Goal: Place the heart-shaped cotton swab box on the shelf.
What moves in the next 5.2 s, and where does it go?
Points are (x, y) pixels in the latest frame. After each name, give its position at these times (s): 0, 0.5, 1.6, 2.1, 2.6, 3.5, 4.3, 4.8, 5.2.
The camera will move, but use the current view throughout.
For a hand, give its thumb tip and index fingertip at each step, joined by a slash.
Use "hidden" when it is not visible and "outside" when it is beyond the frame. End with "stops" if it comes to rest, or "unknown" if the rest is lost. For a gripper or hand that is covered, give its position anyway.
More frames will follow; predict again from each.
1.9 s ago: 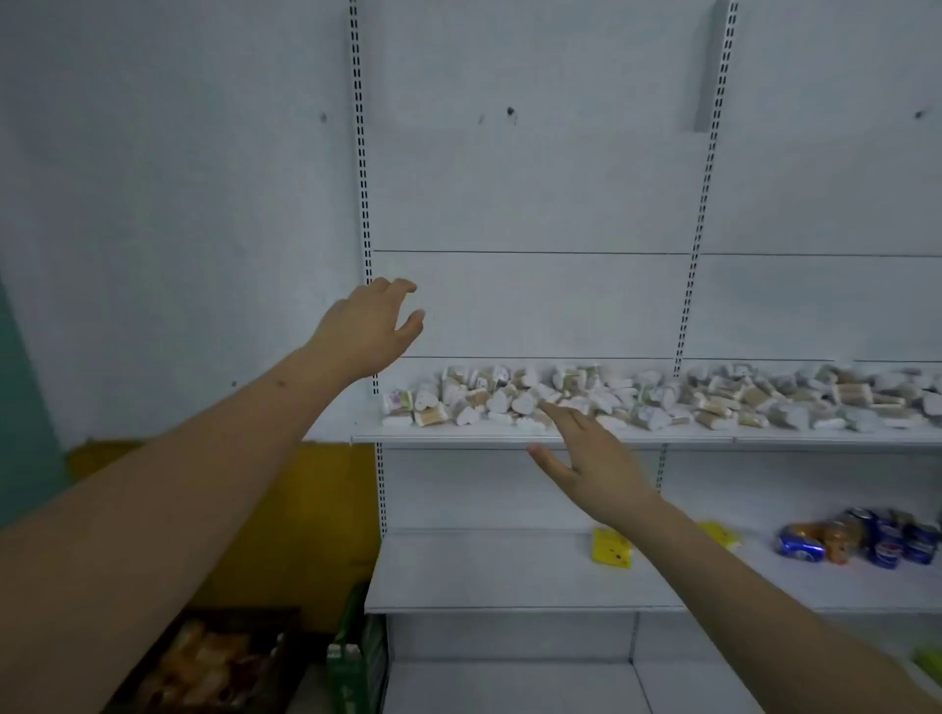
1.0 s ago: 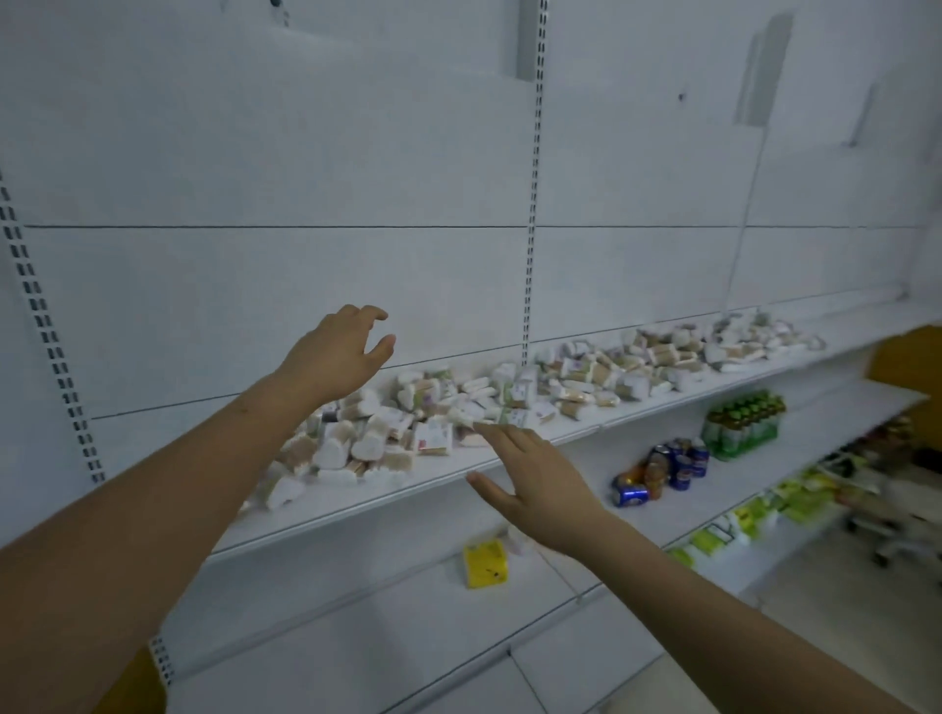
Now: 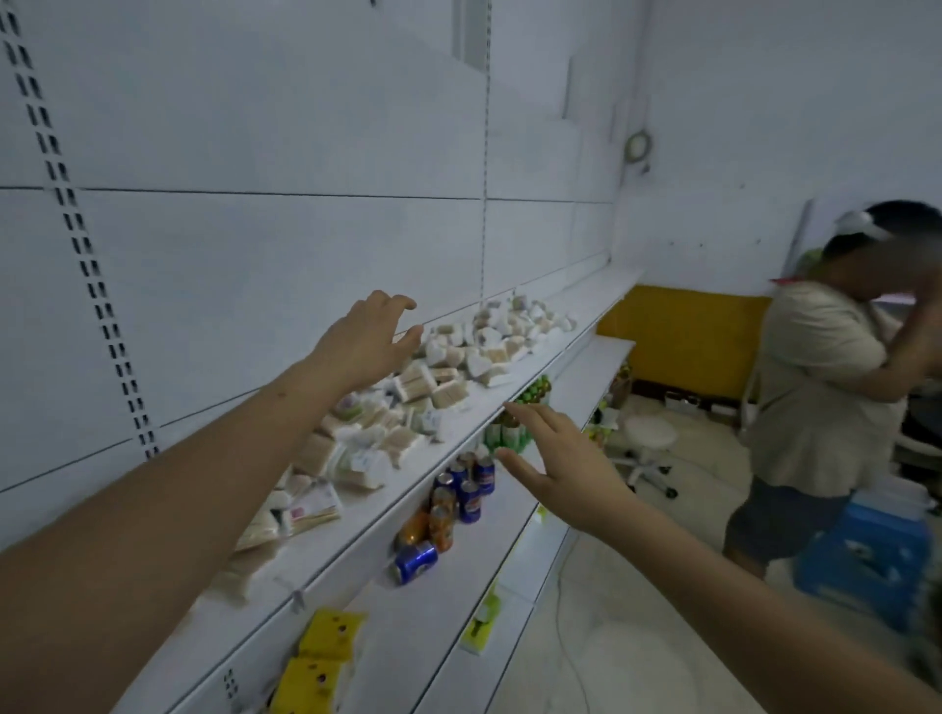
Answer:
heart-shaped cotton swab box: hidden hidden (572, 305) (564, 319) (573, 313) (593, 280) (567, 283) stops
heart-shaped cotton swab box: hidden hidden (526, 295) (530, 288) (533, 282) (573, 274) (567, 280) stops
left hand: (418, 325)/(410, 303) (499, 284)/(491, 273) (542, 268)/(536, 259) (535, 299)/(521, 289) (538, 286)/(531, 274) (576, 275)/(566, 263) (569, 286)/(564, 278) stops
right hand: (499, 447)/(507, 395) (559, 360)/(566, 333) (576, 306)/(576, 293) (561, 316)/(555, 308) (573, 314)/(565, 302) (591, 282)/(590, 278) (571, 284)/(565, 276) stops

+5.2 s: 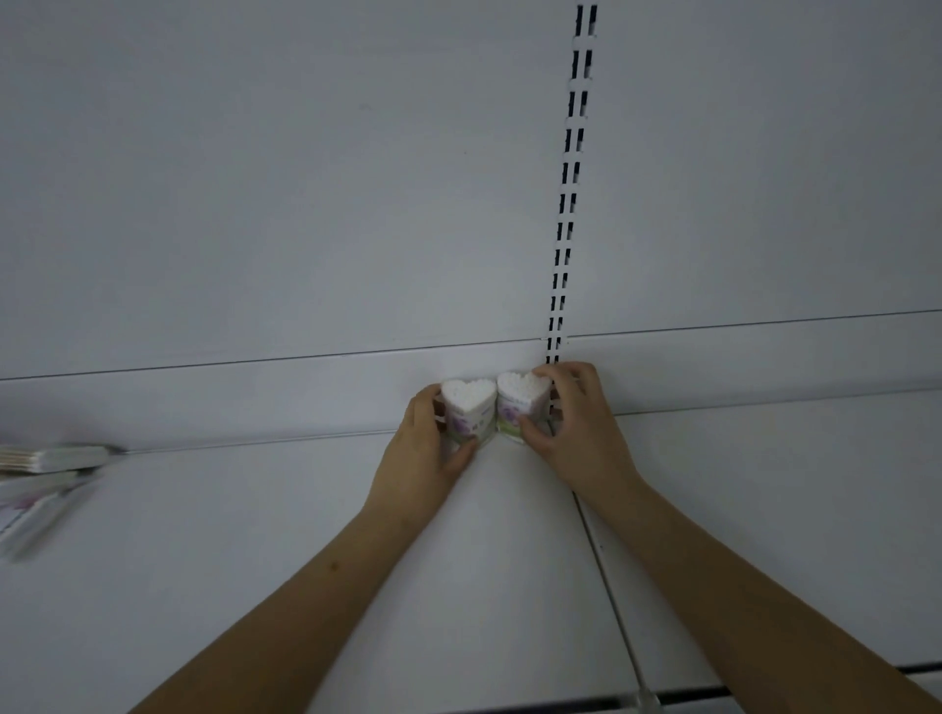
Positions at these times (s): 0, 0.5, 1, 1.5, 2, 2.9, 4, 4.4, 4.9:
heart-shaped cotton swab box: (521, 403) (499, 405) stops
heart-shaped cotton swab box: hidden hidden outside outside outside (142, 414) (402, 414) (410, 414) (410, 409)
heart-shaped cotton swab box: hidden hidden outside outside outside outside (353, 422) (360, 422) (362, 420)
left hand: (474, 439)/(449, 390) (414, 453)/(382, 404) outside outside outside outside/(59, 420) (370, 449)/(337, 425) (375, 445)/(345, 414) (391, 444)/(341, 435)
right hand: (519, 417)/(534, 375) (415, 330)/(434, 285) outside outside outside (108, 402)/(134, 392) (399, 429)/(407, 392) (407, 430)/(416, 393) (398, 429)/(406, 383)

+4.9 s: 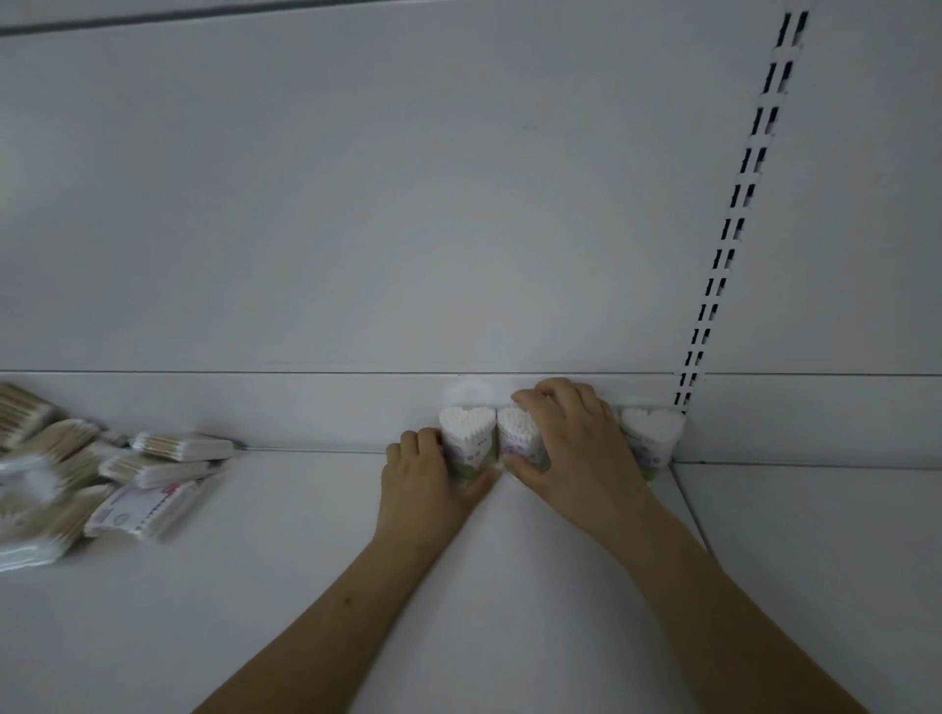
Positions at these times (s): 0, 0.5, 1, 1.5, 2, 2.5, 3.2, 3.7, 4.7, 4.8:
heart-shaped cotton swab box: (468, 442) hidden hidden hidden hidden (492, 434) stops
heart-shaped cotton swab box: hidden hidden hidden (25, 421) outside (158, 367) (398, 430) (394, 437) (411, 429) (407, 436)
heart-shaped cotton swab box: outside outside outside outside outside outside (314, 426) (329, 438) (356, 436) (362, 434)
left hand: (499, 470)/(446, 454) (227, 496)/(222, 452) outside outside outside outside (316, 415)/(310, 415) (334, 456)/(309, 428) (360, 466)/(334, 430) (344, 470)/(320, 425)
right hand: (513, 456)/(522, 409) (180, 309)/(197, 263) outside outside outside (110, 345)/(104, 323) (357, 443)/(363, 395) (376, 460)/(364, 415) (388, 439)/(407, 404) (381, 413)/(401, 376)

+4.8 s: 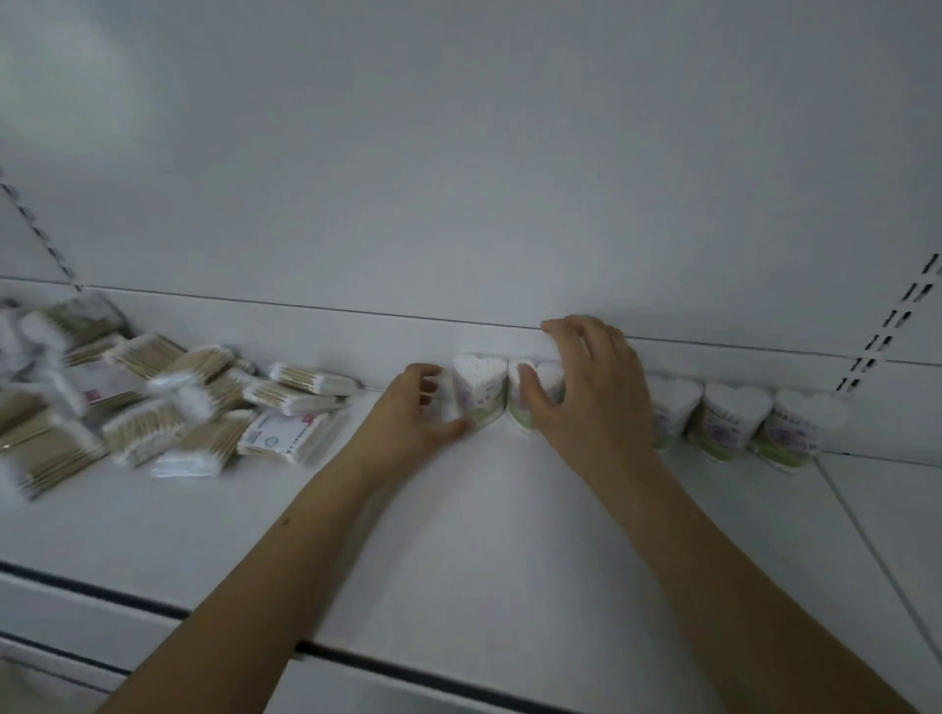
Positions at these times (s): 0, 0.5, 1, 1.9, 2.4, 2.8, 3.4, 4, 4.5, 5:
heart-shaped cotton swab box: (71, 322) (71, 322) (71, 322) (49, 329) (21, 273) (225, 305) (399, 416) (387, 439) (404, 388) (414, 380)
heart-shaped cotton swab box: hidden outside outside outside outside (150, 334) (374, 357) (366, 381) (365, 378) (384, 376)
left hand: (473, 419)/(445, 373) (174, 441)/(178, 418) outside outside outside (139, 329)/(123, 294) (379, 365)/(373, 320) (353, 395)/(357, 348) (348, 406)/(355, 349) (362, 397)/(368, 357)
right hand: (527, 367)/(548, 331) (144, 266)/(168, 222) outside/(14, 274) (19, 346)/(43, 309) outside/(26, 250) (209, 294)/(218, 293) (374, 435)/(399, 381) (373, 442)/(384, 414) (392, 398)/(412, 369) (403, 387)/(431, 356)

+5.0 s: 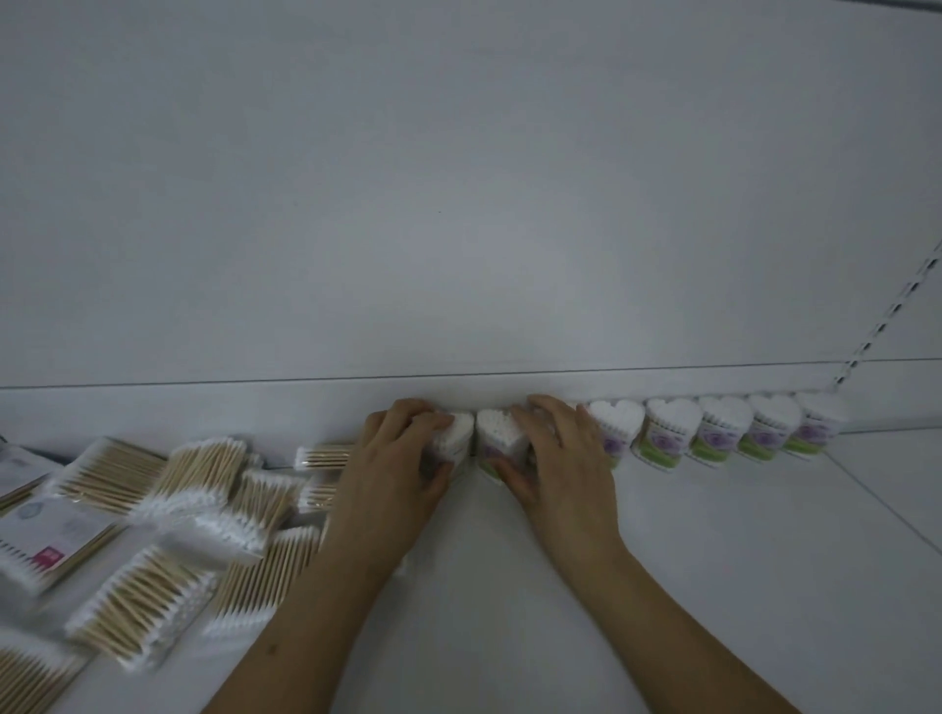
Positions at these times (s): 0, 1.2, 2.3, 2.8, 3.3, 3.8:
heart-shaped cotton swab box: (500, 440) hidden hidden hidden hidden (535, 444)
heart-shaped cotton swab box: outside outside outside outside (377, 390) (832, 453)
heart-shaped cotton swab box: outside outside outside outside (237, 440) (751, 473)
left hand: (445, 470)/(446, 423) outside outside outside (281, 502)/(209, 402) (771, 489)/(749, 437)
right hand: (495, 451)/(515, 412) outside outside outside (370, 380)/(397, 336) (863, 436)/(852, 401)

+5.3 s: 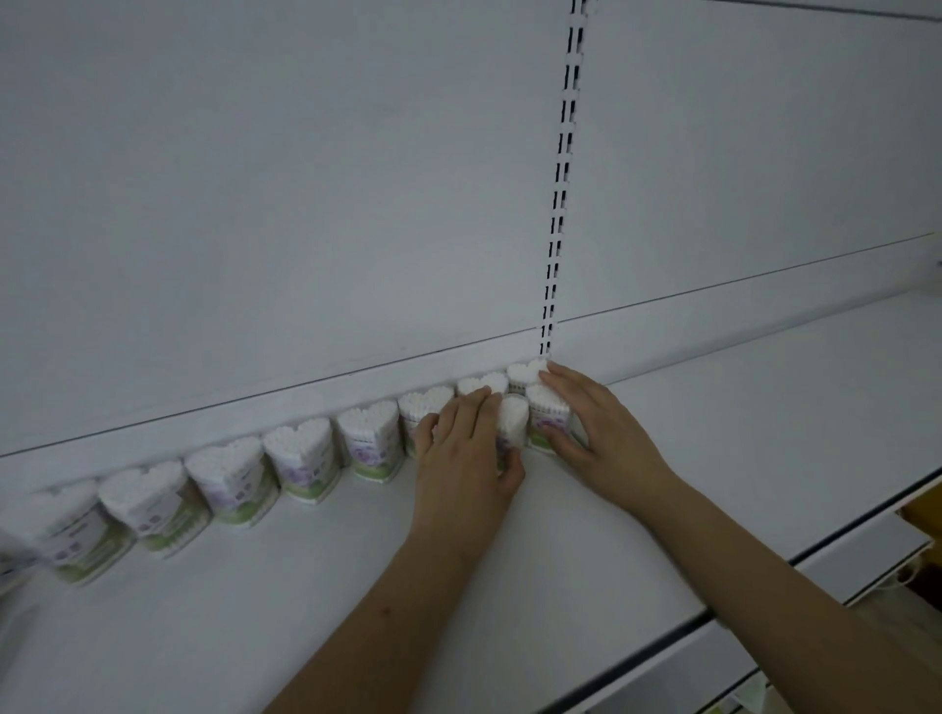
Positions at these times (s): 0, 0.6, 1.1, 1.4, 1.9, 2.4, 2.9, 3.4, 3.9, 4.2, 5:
heart-shaped cotton swab box: hidden hidden outside outside outside outside outside (81, 549) (465, 496) (459, 484) (442, 460)
heart-shaped cotton swab box: hidden hidden hidden hidden hidden hidden hidden outside (299, 557) (368, 487) (389, 471)
left hand: (509, 452)/(491, 398) (286, 473)/(268, 425) unknown
right hand: (543, 422)/(543, 372) (151, 214)/(150, 167) unknown

